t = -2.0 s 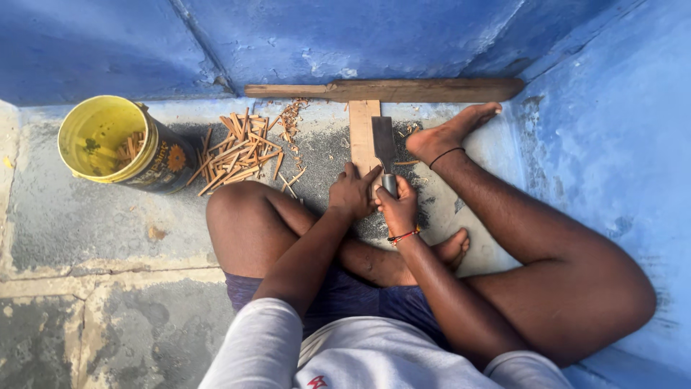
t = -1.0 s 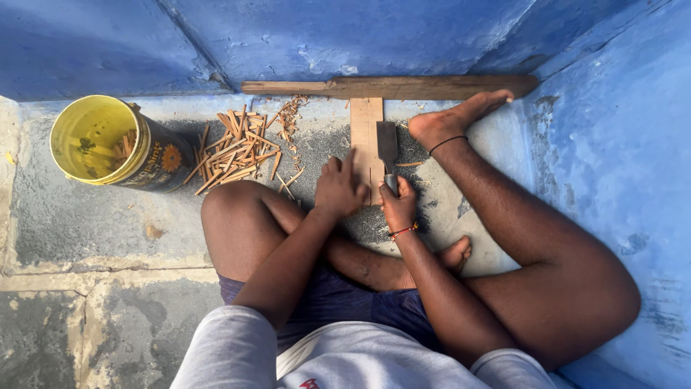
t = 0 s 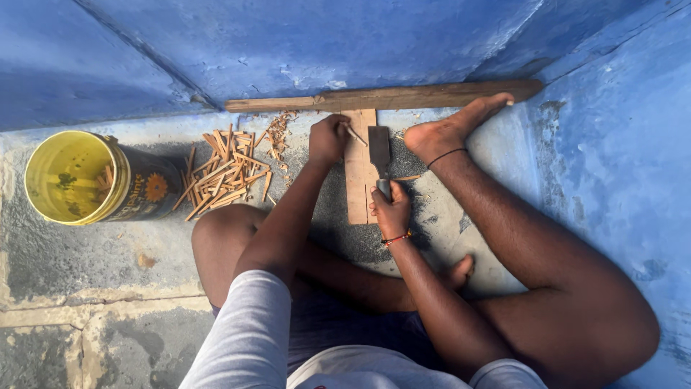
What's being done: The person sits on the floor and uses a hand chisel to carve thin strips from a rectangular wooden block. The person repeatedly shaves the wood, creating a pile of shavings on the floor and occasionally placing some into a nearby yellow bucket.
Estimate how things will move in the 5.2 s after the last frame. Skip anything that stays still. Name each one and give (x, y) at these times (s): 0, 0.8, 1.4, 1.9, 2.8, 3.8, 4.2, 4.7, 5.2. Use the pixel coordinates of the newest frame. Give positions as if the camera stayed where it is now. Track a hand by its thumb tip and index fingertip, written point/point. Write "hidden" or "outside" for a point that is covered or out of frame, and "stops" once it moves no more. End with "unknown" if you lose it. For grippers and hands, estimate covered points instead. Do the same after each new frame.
wide flat chisel: (381, 164) (378, 164) (380, 162) (378, 160) (381, 166) (369, 163) (372, 160) (372, 156) (371, 146)
thin wooden stick: (355, 135) (359, 128) (357, 128) (360, 126) stops
left hand: (345, 125)/(346, 121) (358, 150)/(361, 141) (352, 151)/(358, 141) (357, 148)/(358, 142) (366, 162)/(367, 135) (371, 165)/(375, 136) (372, 165)/(376, 134) (373, 158)/(377, 126) (367, 155)/(376, 118)
right hand: (372, 189)/(377, 184) (369, 188)/(375, 184) (371, 188)/(376, 184) (371, 186)/(375, 184) (373, 192)/(384, 171) (375, 184)/(379, 166) (373, 182)/(377, 166) (373, 176)/(378, 161) (368, 169)/(372, 152)

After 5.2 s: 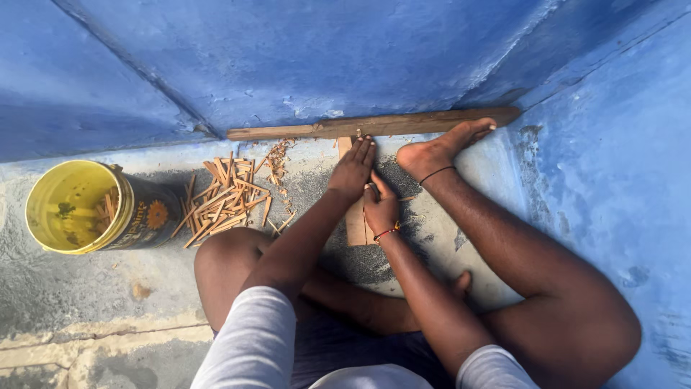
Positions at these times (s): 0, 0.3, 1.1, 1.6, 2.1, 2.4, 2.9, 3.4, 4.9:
wide flat chisel: (366, 168) (371, 170) (377, 184) (375, 184) (369, 193) (366, 177) (363, 170) (367, 171) (374, 179)
left hand: (363, 175)/(371, 141) (351, 186)/(340, 148) (349, 167)/(356, 156) (352, 170)/(360, 152) (369, 201)/(372, 171) (366, 188)/(366, 155) (359, 183)/(367, 148) (345, 178)/(342, 154) (362, 173)/(361, 166)
right hand: (363, 188)/(367, 173) (374, 189)/(377, 174) (378, 204)/(380, 190) (370, 208)/(380, 187) (370, 214)/(374, 194) (366, 194)/(367, 179) (362, 187)/(368, 170) (368, 191)/(373, 172) (374, 198)/(380, 182)

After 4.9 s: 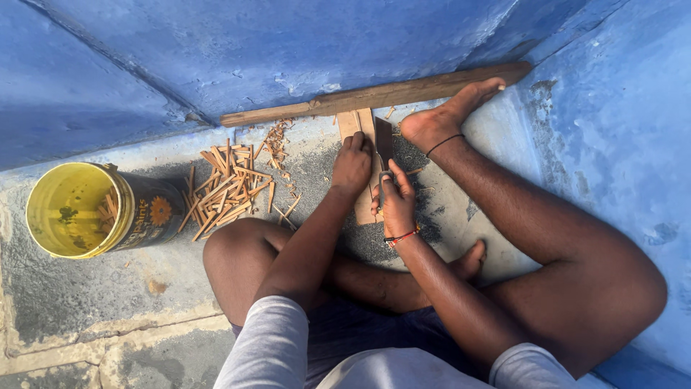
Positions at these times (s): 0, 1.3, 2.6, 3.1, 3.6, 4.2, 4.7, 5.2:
wide flat chisel: (382, 158) (382, 161) (368, 164) (365, 148) (368, 150) (395, 143) (381, 150) (381, 163)
left hand: (368, 153)/(366, 145) (357, 150)/(363, 132) (367, 163)/(367, 135) (364, 157)/(363, 121) (367, 156)/(366, 119) (353, 151)/(361, 129) (357, 146)/(366, 128) (377, 172)/(380, 138)
right hand: (385, 178)/(389, 161) (380, 183)/(386, 164) (370, 182)/(372, 162) (368, 168)/(371, 152) (369, 170)/(372, 151) (394, 169)/(397, 149) (387, 170)/(387, 152) (380, 184)/(386, 160)

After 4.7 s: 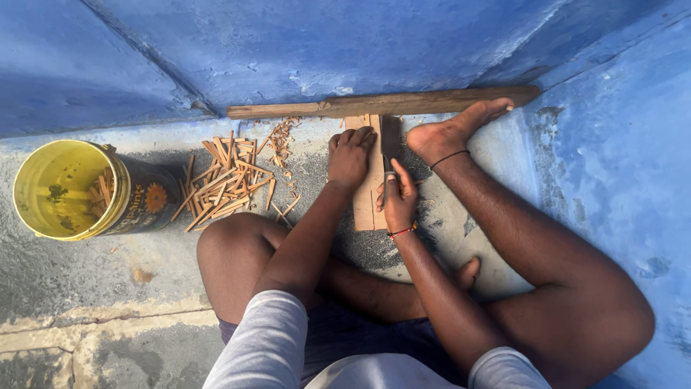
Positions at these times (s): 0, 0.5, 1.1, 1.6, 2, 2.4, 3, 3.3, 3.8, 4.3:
wide flat chisel: (387, 156) (385, 169) (378, 164) (377, 158) (380, 160) (409, 152) (394, 148) (389, 150) (381, 151) (375, 152)
thin wooden stick: (367, 128) (368, 127) (368, 127) (373, 126) (376, 126) (379, 126) (360, 150) (364, 161) (361, 160) (357, 166)
left hand: (363, 149)/(374, 133) (380, 177)/(387, 144) (380, 178)/(378, 140) (378, 163)/(378, 131) (371, 162)/(370, 132) (377, 139)/(377, 120) (357, 160)/(363, 149) (367, 165)/(370, 158) (359, 154)/(356, 144) (352, 151)/(360, 160)
right hand: (390, 176)/(391, 159) (382, 189)/(390, 167) (378, 184)/(380, 166) (378, 171)/(379, 156) (391, 173)/(387, 159) (401, 177)/(411, 160) (384, 174)/(394, 158) (383, 175)/(389, 159) (379, 174)/(383, 158) (375, 176)/(379, 159)

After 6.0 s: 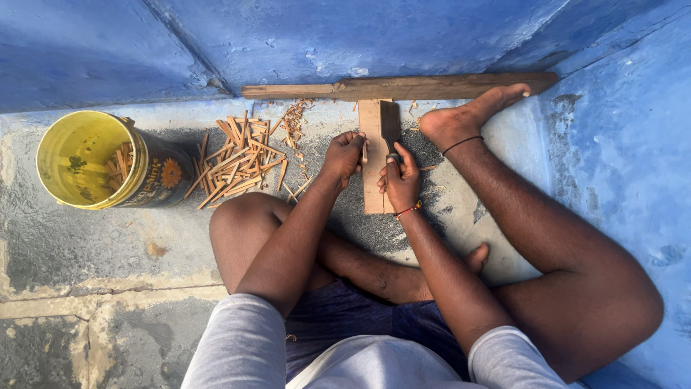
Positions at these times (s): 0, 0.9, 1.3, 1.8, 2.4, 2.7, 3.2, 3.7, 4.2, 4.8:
left hand: (362, 133)/(366, 145) (361, 131)/(362, 145) (357, 128)/(355, 143) (356, 127)/(356, 141) (355, 127)/(356, 140) (353, 128)/(353, 139) (109, 117)/(113, 120) (110, 120)/(98, 108) (240, 132)/(230, 131) (287, 122)/(280, 107)

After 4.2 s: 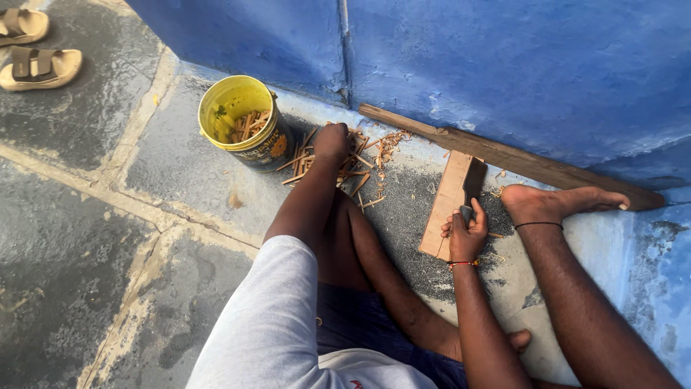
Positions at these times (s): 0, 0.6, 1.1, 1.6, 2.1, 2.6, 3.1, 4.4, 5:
wide flat chisel: (471, 191) (472, 192) (475, 193) (477, 188) (479, 189) (478, 189) (478, 189) (474, 196) (457, 200)
thin wooden stick: hidden (402, 138) (473, 173) (464, 157) (468, 160) stops
left hand: (352, 139)/(345, 136) (403, 142)/(403, 128) (470, 159)/(474, 156) (461, 157)/(458, 155) (462, 173)/(463, 171) (466, 180)/(467, 175) (463, 179)/(465, 174) (457, 212)/(477, 182) (454, 208)/(468, 184)

